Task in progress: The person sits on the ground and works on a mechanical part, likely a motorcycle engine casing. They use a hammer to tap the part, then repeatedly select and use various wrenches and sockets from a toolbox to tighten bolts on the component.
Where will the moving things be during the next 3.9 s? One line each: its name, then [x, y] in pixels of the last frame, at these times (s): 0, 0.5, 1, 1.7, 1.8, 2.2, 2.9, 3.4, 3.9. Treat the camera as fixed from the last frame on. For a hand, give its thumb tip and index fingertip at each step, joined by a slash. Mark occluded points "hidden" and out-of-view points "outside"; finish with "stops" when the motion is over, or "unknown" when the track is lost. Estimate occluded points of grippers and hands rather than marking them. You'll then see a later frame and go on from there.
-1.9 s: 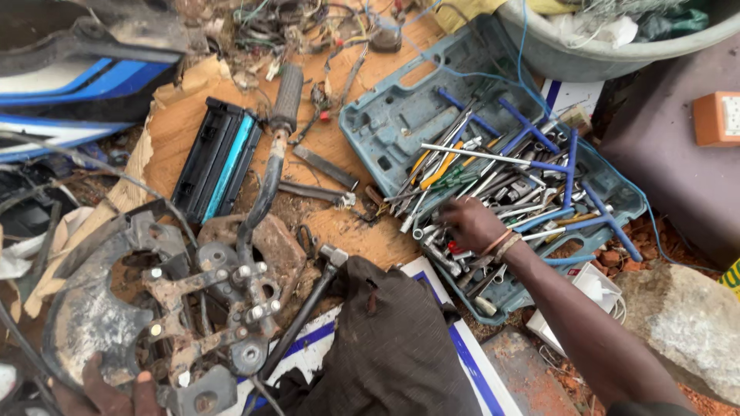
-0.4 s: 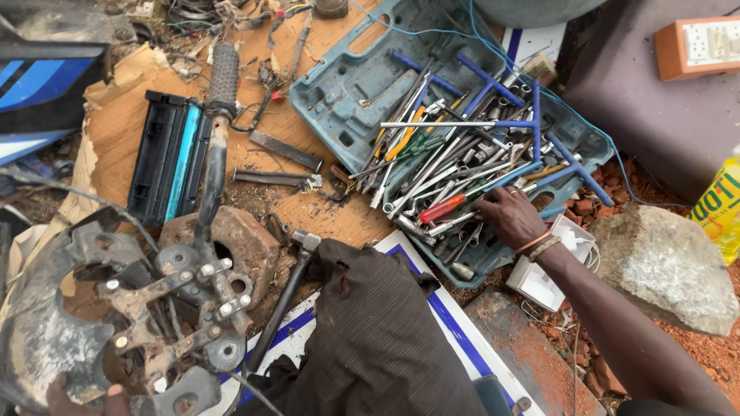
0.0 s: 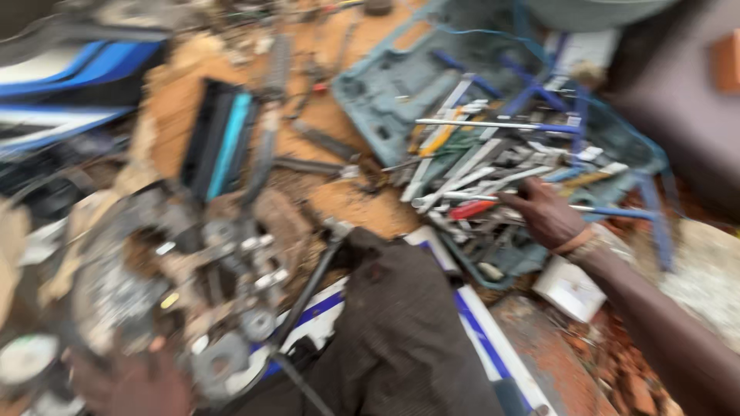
thick blue T-handle socket wrench: [584, 209] [438, 226] [401, 184] [523, 193] [570, 196] [594, 178] [588, 191] stops
left hand: [157, 337]/[115, 333] [276, 280]/[277, 252] [300, 276]/[292, 259] [292, 279]/[285, 269] [289, 277]/[280, 271] [276, 280]/[269, 277] [272, 282]/[263, 281] stops
right hand: [521, 208]/[494, 194] [368, 253]/[338, 243] [337, 239]/[331, 235] [471, 230]/[444, 222] [514, 228]/[491, 221] [549, 223]/[532, 221] [434, 206]/[432, 196] [516, 235]/[517, 230] [504, 252]/[492, 236]

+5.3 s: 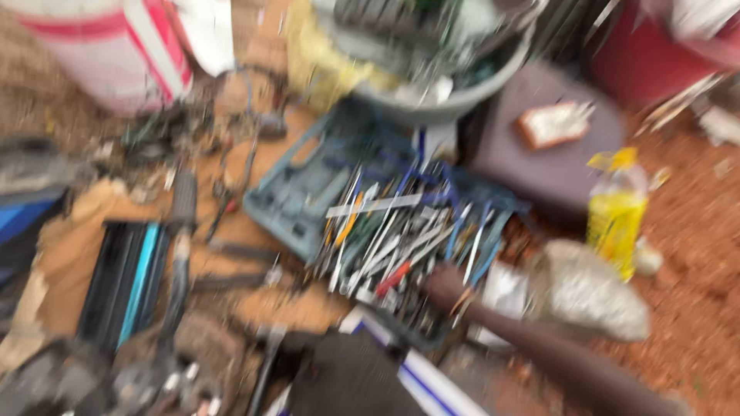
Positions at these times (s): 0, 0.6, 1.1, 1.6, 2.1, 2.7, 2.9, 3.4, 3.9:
silver combination wrench: hidden hidden [411, 290] [353, 314] outside outside outside outside [291, 394]
left hand: [204, 390]/[188, 394] outside [204, 414]/outside [264, 411]/[246, 390] outside outside outside outside outside
right hand: [427, 288]/[431, 287] [429, 297]/[428, 295] [421, 303]/[431, 298] [387, 281]/[383, 287] outside outside outside outside [294, 382]/[292, 399]

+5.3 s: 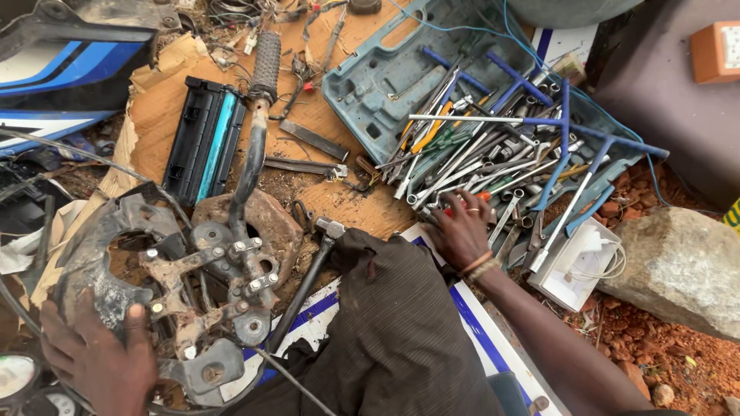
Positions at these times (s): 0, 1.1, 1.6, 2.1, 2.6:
left hand: [137, 309]/[82, 299] [132, 320]/[75, 309] [135, 320]/[77, 309] [135, 320]/[76, 308] [132, 326]/[80, 321]
right hand: [428, 226]/[439, 216] [447, 204]/[433, 189] [468, 186]/[451, 181] [457, 200]/[451, 184] [448, 218]/[448, 193]

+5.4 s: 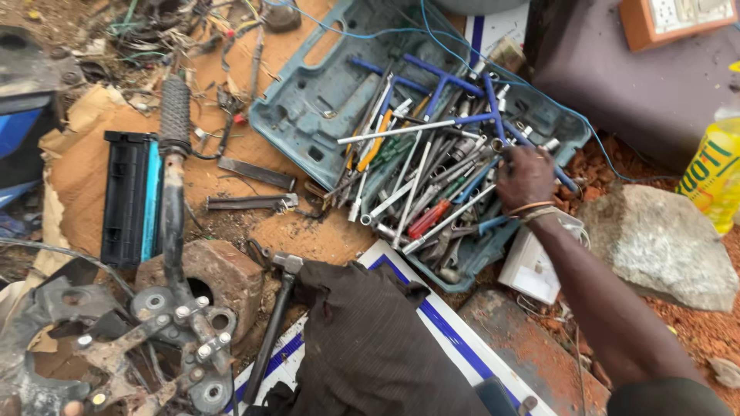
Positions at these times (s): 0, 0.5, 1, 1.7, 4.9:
right hand: [509, 161]/[512, 152] [531, 134]/[536, 121] unknown

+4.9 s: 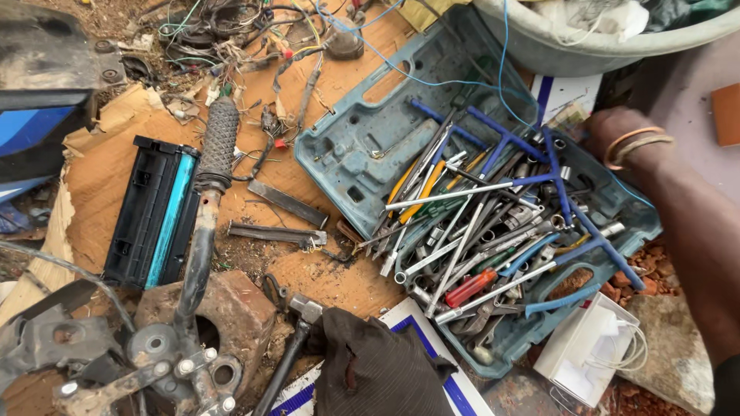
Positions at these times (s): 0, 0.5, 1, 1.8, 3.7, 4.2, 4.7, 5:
thin blue T-handle socket wrench: [491, 187] [491, 187] [491, 187] [491, 187] [491, 187] [512, 199] [438, 161] [379, 143]
chrome socket: hidden hidden [596, 184] [273, 368] hidden hidden hidden hidden
right hand: [598, 144]/[603, 140] [540, 136]/[540, 129] [579, 167]/[590, 158] [281, 379]/[271, 353] [554, 266]/[570, 250] [587, 182]/[589, 168] [491, 98]/[492, 78] [434, 133]/[442, 134]

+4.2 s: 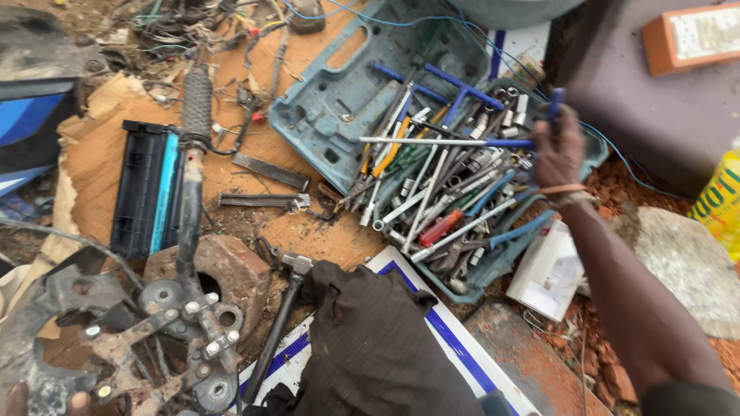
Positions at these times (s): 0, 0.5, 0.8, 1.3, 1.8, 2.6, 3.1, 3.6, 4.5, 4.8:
thin blue T-handle socket wrench: [468, 142] [399, 114] [344, 103] stops
long screwdriver with dark handle: hidden hidden hidden [393, 123] [367, 105] [372, 98] stops
yellow-handled pliers: [382, 150] [382, 150] [382, 150] [382, 150] [382, 150] [370, 157] [408, 142] stops
bunch of silver spanners: hidden hidden hidden hidden hidden [378, 128] [390, 141] [382, 136] stops
dark socket bar with chrome end: [451, 134] [451, 134] [451, 134] [451, 134] [451, 134] [451, 134] [451, 134] [451, 134] [451, 134] [424, 70]
right hand: [540, 123]/[541, 110] [447, 55]/[447, 36] [401, 96]/[409, 96] [377, 133]/[398, 141] [333, 139]/[341, 122] [378, 143]/[366, 131] [381, 166]/[378, 154] [371, 131]/[374, 122] [379, 160]/[367, 158] [436, 40]/[431, 48]

